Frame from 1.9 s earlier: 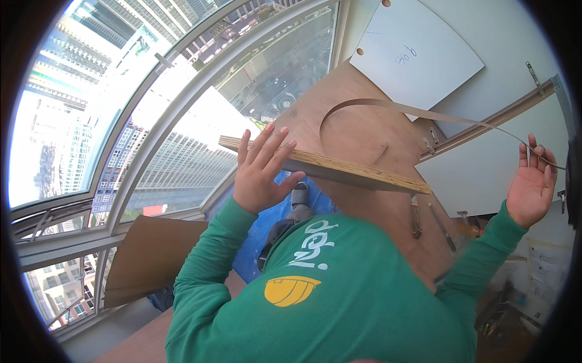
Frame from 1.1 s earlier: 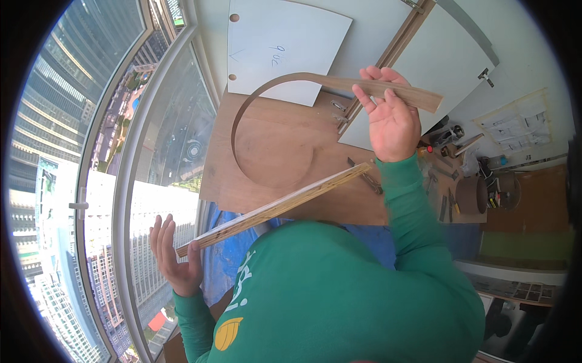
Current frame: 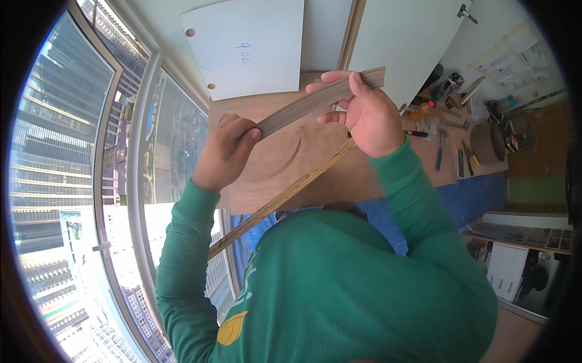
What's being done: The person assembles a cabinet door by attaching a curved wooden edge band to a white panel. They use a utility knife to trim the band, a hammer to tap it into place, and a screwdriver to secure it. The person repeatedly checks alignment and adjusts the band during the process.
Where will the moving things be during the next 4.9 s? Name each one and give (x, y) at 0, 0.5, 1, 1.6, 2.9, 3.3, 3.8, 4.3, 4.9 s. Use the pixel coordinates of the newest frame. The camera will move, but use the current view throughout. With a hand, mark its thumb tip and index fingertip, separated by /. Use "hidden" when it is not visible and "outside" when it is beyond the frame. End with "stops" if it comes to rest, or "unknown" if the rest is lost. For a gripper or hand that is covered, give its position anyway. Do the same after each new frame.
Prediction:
long brown wood-grain edge band: (266, 127) (276, 163) (281, 174) (249, 174) (271, 145) (266, 143) (225, 169) (233, 144) (263, 120)
left hand: (256, 133)/(255, 133) (274, 175)/(267, 160) (286, 186)/(273, 165) (235, 191)/(234, 174) (207, 184)/(204, 171) (208, 179)/(205, 158) (210, 183)/(207, 157) (198, 193)/(177, 163) (175, 222)/(176, 221)
right hand: (358, 70)/(323, 78) (352, 119)/(353, 126) (351, 121)/(355, 129) (386, 91)/(384, 99) (509, 97)/(506, 100) (506, 95)/(504, 97) (342, 102)/(337, 90) (251, 156)/(242, 136) (309, 122)/(293, 100)

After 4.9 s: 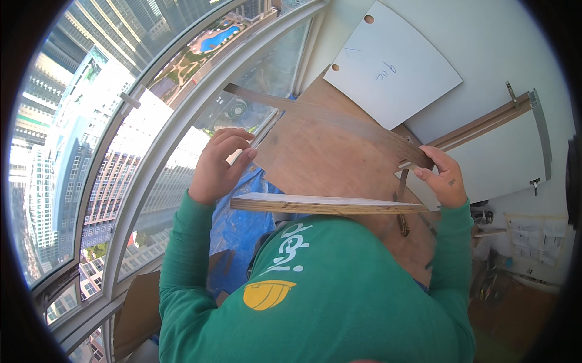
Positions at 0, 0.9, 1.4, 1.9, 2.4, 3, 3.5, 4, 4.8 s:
long brown wood-grain edge band: (387, 141) (401, 154) (398, 160) (392, 169) (381, 189) (366, 207) (358, 194) (358, 171) (364, 143)
left hand: (250, 149)/(249, 148) (232, 100)/(234, 95) (208, 114)/(210, 110) (212, 145)/(218, 142) (218, 172)/(223, 165) (209, 182)/(215, 175) (211, 180)/(215, 171) (223, 154)/(225, 146) (218, 208)/(214, 202)
right hand: (417, 173)/(418, 149) (468, 210)/(474, 190) (472, 201)/(472, 186) (472, 191)/(470, 176) (471, 205)/(477, 197) (462, 225)/(453, 205) (452, 227)/(437, 194) (419, 185)/(409, 168) (373, 155)/(371, 145)

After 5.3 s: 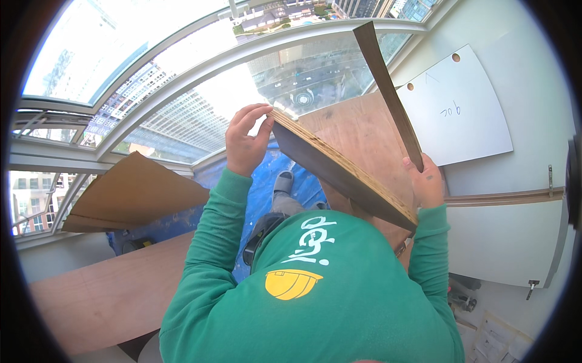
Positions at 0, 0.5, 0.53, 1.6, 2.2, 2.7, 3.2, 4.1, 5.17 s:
long brown wood-grain edge band: (401, 120) (399, 119) (399, 119) (399, 119) (400, 124) (399, 122) (398, 124) (396, 127) (394, 130)
left hand: (272, 118)/(270, 108) (254, 115)/(253, 114) (254, 116)/(253, 114) (253, 130)/(251, 129) (279, 130)/(276, 121) (278, 119)/(277, 116) (308, 150)/(308, 153) (295, 137)/(297, 140) (261, 143)/(258, 146)

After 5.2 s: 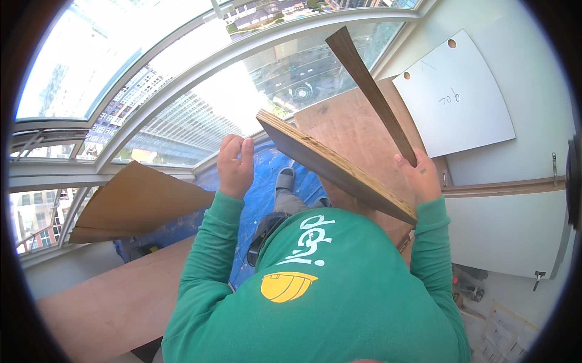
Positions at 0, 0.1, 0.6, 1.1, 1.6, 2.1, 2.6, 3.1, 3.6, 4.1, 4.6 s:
long brown wood-grain edge band: (390, 120) (389, 119) (390, 120) (387, 120) (384, 118) (370, 123) (371, 136) (378, 146) (371, 147) (339, 121) (307, 121)
plywood door panel with white and dark faces: (335, 171) (335, 171) (335, 171) (335, 171) (335, 171) (335, 171) (335, 171) (335, 171) (335, 171) (327, 165) (324, 162)
left hand: (253, 142)/(250, 146) (256, 140)/(256, 146) (307, 141)/(302, 152) (290, 147)/(293, 150) (307, 110)/(282, 84) (259, 84)/(251, 74) (252, 89)/(247, 78) (263, 97)/(262, 86) (284, 101)/(268, 76) (264, 108)/(260, 79) (262, 121)/(276, 98)
right hand: (397, 156)/(403, 150) (396, 156)/(402, 150) (396, 154)/(402, 148) (395, 154)/(402, 149) (397, 155)/(403, 148) (398, 161)/(406, 151) (415, 180)/(419, 150) (446, 192)/(439, 157) (398, 168)/(368, 116) (343, 134)/(335, 105) (330, 144)/(314, 119)

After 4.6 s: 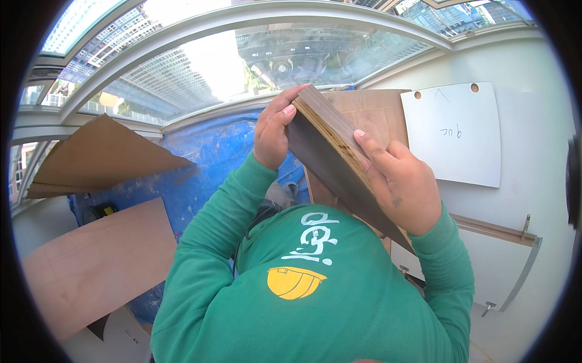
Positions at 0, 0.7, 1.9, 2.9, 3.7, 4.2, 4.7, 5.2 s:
long brown wood-grain edge band: (346, 130) (449, 147) (434, 248) (397, 208) (417, 214) (407, 208) (390, 202) (384, 203)
plywood door panel with white and dark faces: (341, 172) (350, 181) (349, 188) (350, 176) stops
left hand: (289, 110)/(308, 87) (301, 112)/(308, 85) (306, 100)/(306, 73) (367, 152)/(348, 165) (378, 167)/(362, 165) (310, 99)/(300, 110) (281, 115)/(279, 111) (282, 112)/(284, 101)
right hand: (367, 165)/(359, 133) (446, 162)/(452, 126) (432, 266)/(441, 240) (400, 232)/(409, 196) (418, 245)/(423, 211) (435, 267)/(447, 248) (443, 265)/(442, 280) (437, 265)/(437, 276)

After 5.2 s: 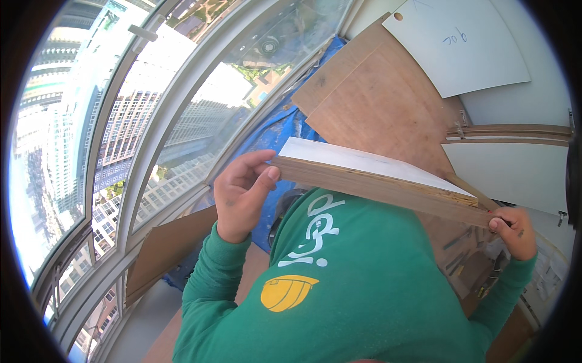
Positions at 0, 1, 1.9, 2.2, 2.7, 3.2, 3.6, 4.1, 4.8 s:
long brown wood-grain edge band: (414, 198) (413, 191) (407, 192) stops
left hand: (274, 169)/(270, 151) (277, 168)/(271, 152) (276, 169)/(275, 154) (276, 168)/(275, 155) (275, 171)/(277, 151) (282, 183)/(279, 151) stops

